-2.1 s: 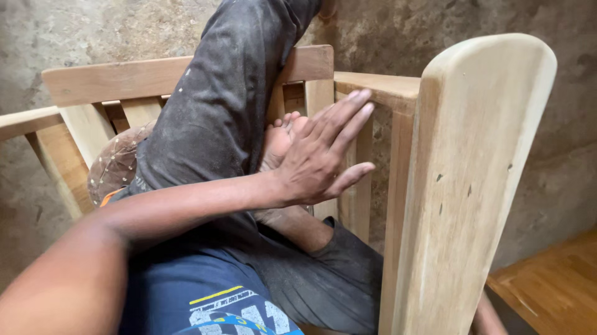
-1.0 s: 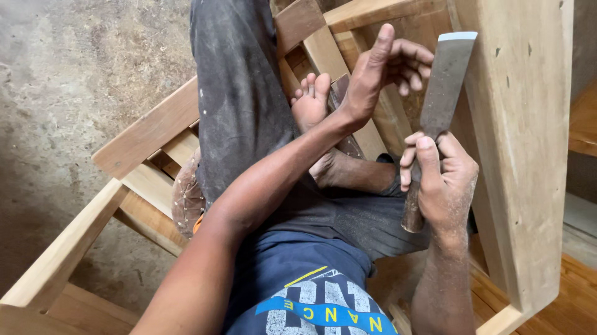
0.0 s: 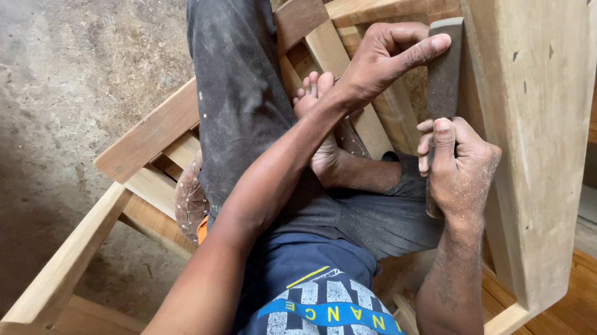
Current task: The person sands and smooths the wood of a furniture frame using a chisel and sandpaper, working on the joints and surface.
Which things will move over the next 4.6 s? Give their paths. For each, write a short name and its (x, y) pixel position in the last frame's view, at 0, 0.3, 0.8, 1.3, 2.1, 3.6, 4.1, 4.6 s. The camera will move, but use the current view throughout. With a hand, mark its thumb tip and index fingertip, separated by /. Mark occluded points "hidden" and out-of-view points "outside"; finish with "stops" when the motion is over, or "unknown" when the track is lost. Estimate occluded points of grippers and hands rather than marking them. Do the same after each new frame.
left hand: (439, 46)/(432, 67) (438, 46)/(436, 64) (434, 48)/(435, 63) (430, 40)/(419, 64) (430, 39)/(415, 66) (434, 45)/(428, 68) (437, 51)/(438, 66) (441, 42)/(440, 56)
right hand: (439, 112)/(421, 130) (438, 110)/(421, 130) (438, 110)/(419, 131) (436, 105)/(418, 126) (434, 103)/(417, 126) (435, 169)/(455, 144) (438, 169)/(455, 151) (442, 163)/(458, 147)

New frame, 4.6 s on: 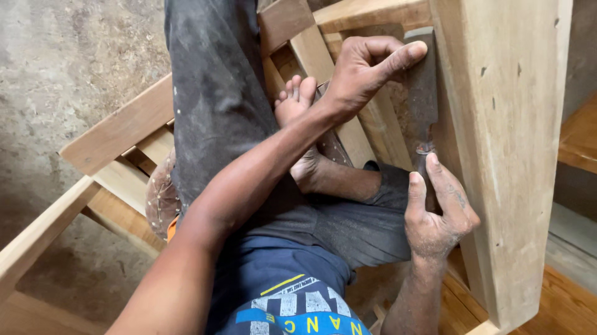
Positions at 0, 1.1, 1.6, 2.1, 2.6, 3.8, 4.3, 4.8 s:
left hand: (416, 49)/(417, 64) (417, 60)/(419, 74) (416, 54)/(416, 70) (417, 54)/(412, 73) (415, 56)/(410, 76) (416, 47)/(414, 65) stops

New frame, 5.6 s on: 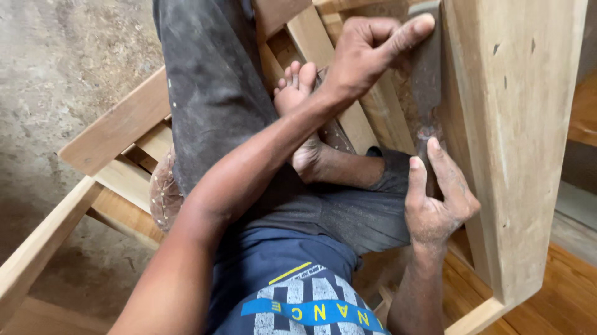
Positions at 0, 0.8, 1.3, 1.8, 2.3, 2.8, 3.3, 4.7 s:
wide steel chisel with wooden handle: (427, 99) (425, 93) (428, 94) (424, 69) (450, 135) (438, 117) (434, 114) (434, 102)
left hand: (419, 30)/(410, 57) (415, 25)/(407, 53) (422, 19)/(409, 52) outside/(405, 29) (428, 23)/outside outside (428, 63)/(417, 66) (422, 50)/(433, 44)
right hand: (419, 153)/(436, 137) (416, 154)/(434, 137) (420, 148)/(436, 132) (421, 135)/(436, 119) (422, 178)/(456, 167) (412, 173)/(442, 153) (406, 169)/(438, 149) (411, 162)/(438, 144)

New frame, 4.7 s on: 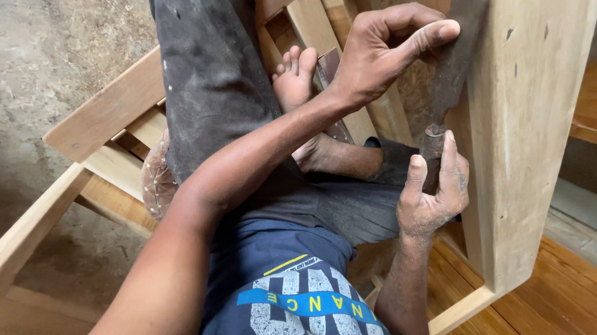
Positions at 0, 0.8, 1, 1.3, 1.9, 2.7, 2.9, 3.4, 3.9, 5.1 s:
wide steel chisel with wooden handle: (446, 96) (449, 92) (446, 102) (448, 97) (446, 93) (459, 101) (459, 96) (457, 81) (463, 87) (461, 83)
left hand: (439, 41)/(450, 34) (442, 29)/(448, 32) (445, 34)/(447, 42) (447, 28)/(450, 35) (436, 33)/(442, 34) (450, 28)/(453, 33) (453, 33)/(455, 36) (452, 19)/(460, 22) (451, 16)/(457, 28) (452, 14)/(453, 33)
right hand: (418, 158)/(446, 140) (420, 154)/(448, 137) (420, 153)/(449, 137) (420, 149)/(449, 133) (423, 146)/(450, 127) (428, 152)/(455, 136) (433, 152)/(461, 135) (431, 144)/(459, 132) (433, 143)/(463, 127) (437, 136)/(469, 122)

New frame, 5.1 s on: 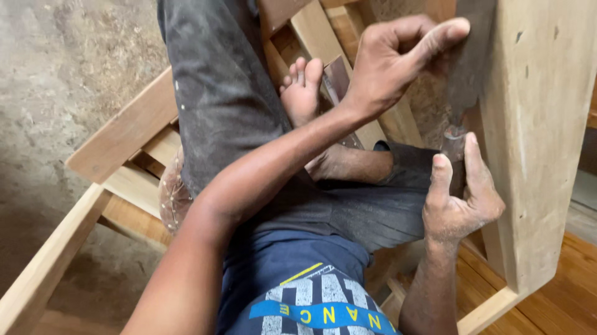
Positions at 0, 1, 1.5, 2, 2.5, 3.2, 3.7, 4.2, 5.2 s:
wide steel chisel with wooden handle: (463, 98) (470, 97) (479, 82) (477, 150) (475, 179) (444, 180) (432, 167) (441, 167) (459, 108)
left hand: (449, 35)/(452, 50) (454, 31)/(454, 53) (462, 12)/(461, 37) outside/(428, 18) (416, 7)/(407, 28) (431, 6)/(418, 19) unknown
right hand: (442, 148)/(474, 134) (450, 152)/(485, 136) (459, 152)/(492, 132) (462, 202)/(486, 189) (455, 226)/(471, 209) (439, 226)/(455, 205) (430, 218)/(447, 196) (434, 219)/(452, 198) (434, 166)/(462, 155)

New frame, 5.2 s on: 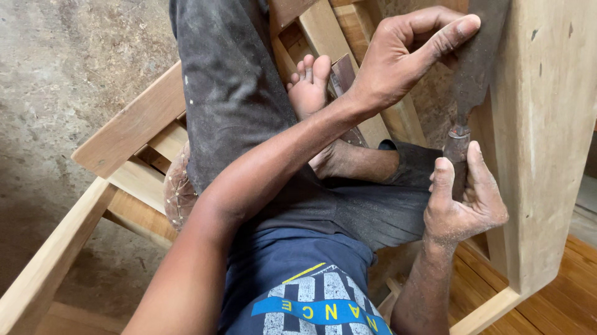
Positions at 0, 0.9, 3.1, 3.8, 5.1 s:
wide steel chisel with wooden handle: (469, 97) (469, 92) (453, 75) (475, 110) (462, 69)
right hand: (442, 159)/(471, 147) (441, 156)/(468, 145) (442, 153)/(468, 141) (448, 139)/(478, 125) (451, 148)/(477, 136)

